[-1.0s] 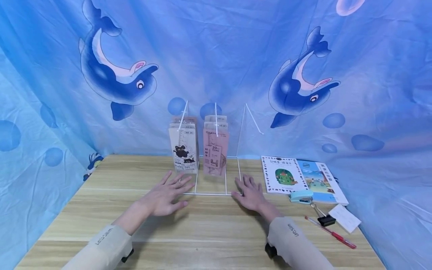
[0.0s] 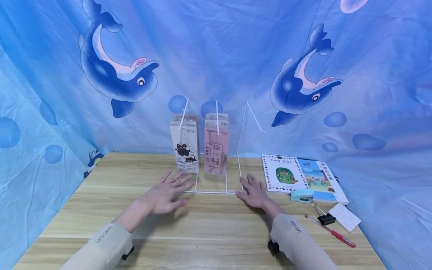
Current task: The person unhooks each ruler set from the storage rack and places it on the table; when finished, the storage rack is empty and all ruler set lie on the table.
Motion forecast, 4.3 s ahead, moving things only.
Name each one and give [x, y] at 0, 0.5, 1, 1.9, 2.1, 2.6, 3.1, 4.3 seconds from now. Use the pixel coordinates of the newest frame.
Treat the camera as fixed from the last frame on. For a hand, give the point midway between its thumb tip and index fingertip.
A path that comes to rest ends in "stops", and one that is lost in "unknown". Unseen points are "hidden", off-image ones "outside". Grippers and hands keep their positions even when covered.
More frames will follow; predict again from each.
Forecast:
left hand: [186, 193] [184, 192] [174, 179] [160, 149] [163, 151] [172, 157] stops

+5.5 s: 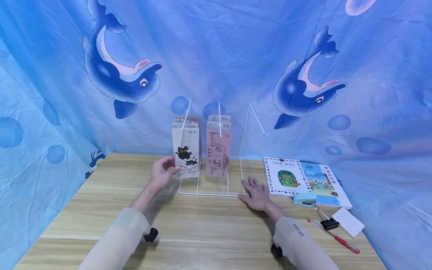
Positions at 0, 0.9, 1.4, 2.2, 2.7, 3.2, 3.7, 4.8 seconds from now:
white black-cat ruler set: [186, 152] [176, 161] [139, 160] [110, 173] [112, 172] stops
white black-cat ruler set: [190, 125] [190, 125] [190, 125] [190, 125] [190, 125] [190, 125] [190, 125] [186, 148]
left hand: [174, 165] [166, 174] [124, 171] [92, 178] [87, 179] [89, 170] [146, 149] [173, 158]

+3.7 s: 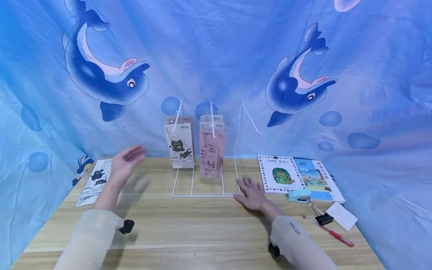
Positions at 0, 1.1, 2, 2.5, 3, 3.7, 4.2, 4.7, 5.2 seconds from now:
white black-cat ruler set: [179, 146] [177, 150] [159, 173] [132, 177] [130, 180] [127, 179] [124, 181] [120, 181] [120, 181]
pink ruler set: [182, 120] [182, 120] [182, 120] [182, 120] [182, 120] [182, 120] [182, 120] [182, 120] [181, 141]
left hand: [137, 152] [165, 161] [145, 180] [115, 182] [111, 179] [109, 182] [107, 181] [145, 160] [167, 144]

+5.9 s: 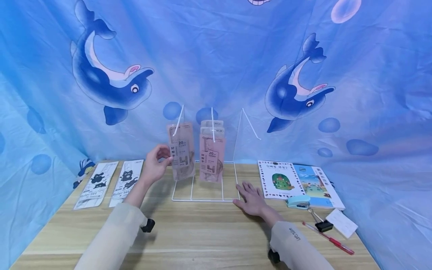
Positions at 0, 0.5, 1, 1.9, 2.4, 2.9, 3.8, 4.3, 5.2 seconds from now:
pink ruler set: [182, 151] [179, 159] [174, 166] [154, 184] [156, 182] stops
pink ruler set: [212, 157] [212, 157] [212, 157] [212, 157] [212, 157] [212, 157] [212, 158] [211, 163] [211, 174]
left hand: [166, 155] [161, 163] [157, 170] [138, 182] [140, 178] [138, 173] [200, 165] [197, 169] [196, 180]

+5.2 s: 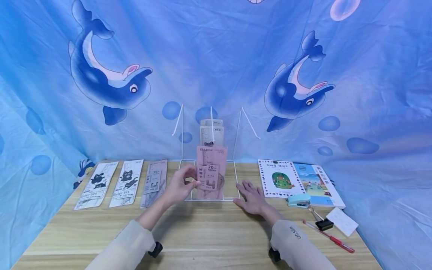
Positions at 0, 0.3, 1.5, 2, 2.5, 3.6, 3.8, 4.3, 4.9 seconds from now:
pink ruler set: [211, 173] [208, 179] hidden hidden [74, 230] stops
white black-cat ruler set: [212, 137] [212, 137] [212, 137] [212, 137] [212, 137] [212, 137] [212, 137] [212, 149] [210, 155]

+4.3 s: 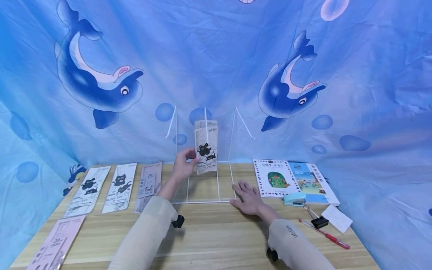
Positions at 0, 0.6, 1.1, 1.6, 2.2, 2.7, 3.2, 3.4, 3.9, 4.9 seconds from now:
white black-cat ruler set: [206, 150] [205, 156] [205, 166] [202, 176] [145, 217] [110, 238] [99, 246] [99, 245] [101, 240] [101, 240]
white black-cat ruler set: [206, 123] [206, 123] [206, 123] [206, 123] [206, 123] [206, 123] [206, 123] [206, 123] [206, 123] [208, 144]
left hand: [195, 155] [191, 160] [190, 171] [187, 180] [129, 211] [92, 236] [80, 249] [78, 249] [108, 217] [194, 145]

